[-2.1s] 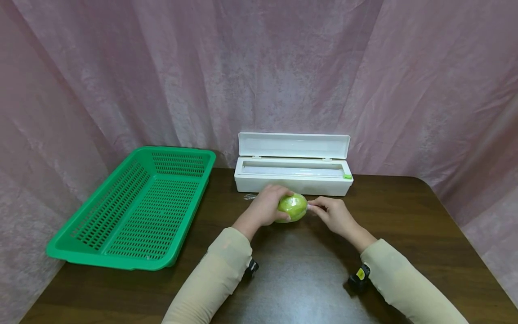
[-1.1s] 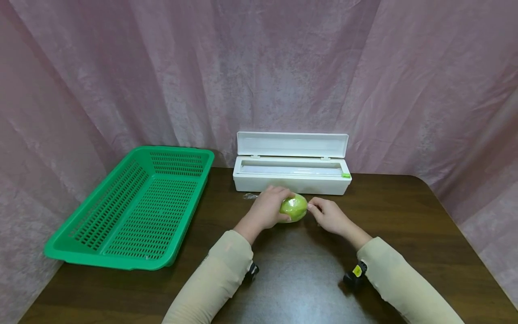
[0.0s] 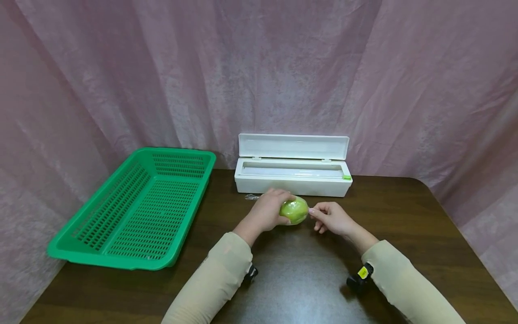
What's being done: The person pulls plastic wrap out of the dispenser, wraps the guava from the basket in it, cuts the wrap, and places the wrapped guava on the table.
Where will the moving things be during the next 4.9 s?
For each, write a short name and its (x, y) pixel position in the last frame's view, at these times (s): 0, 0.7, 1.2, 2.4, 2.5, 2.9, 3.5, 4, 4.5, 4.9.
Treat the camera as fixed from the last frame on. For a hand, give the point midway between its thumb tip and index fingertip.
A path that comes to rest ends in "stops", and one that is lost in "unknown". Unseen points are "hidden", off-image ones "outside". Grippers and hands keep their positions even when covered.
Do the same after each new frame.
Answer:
green guava in plastic wrap: (294, 211) (291, 211) (283, 210) stops
left hand: (290, 210) (285, 196) (267, 201) (264, 201) (264, 201) (266, 200) (266, 202) stops
right hand: (307, 215) (293, 210) (282, 209) stops

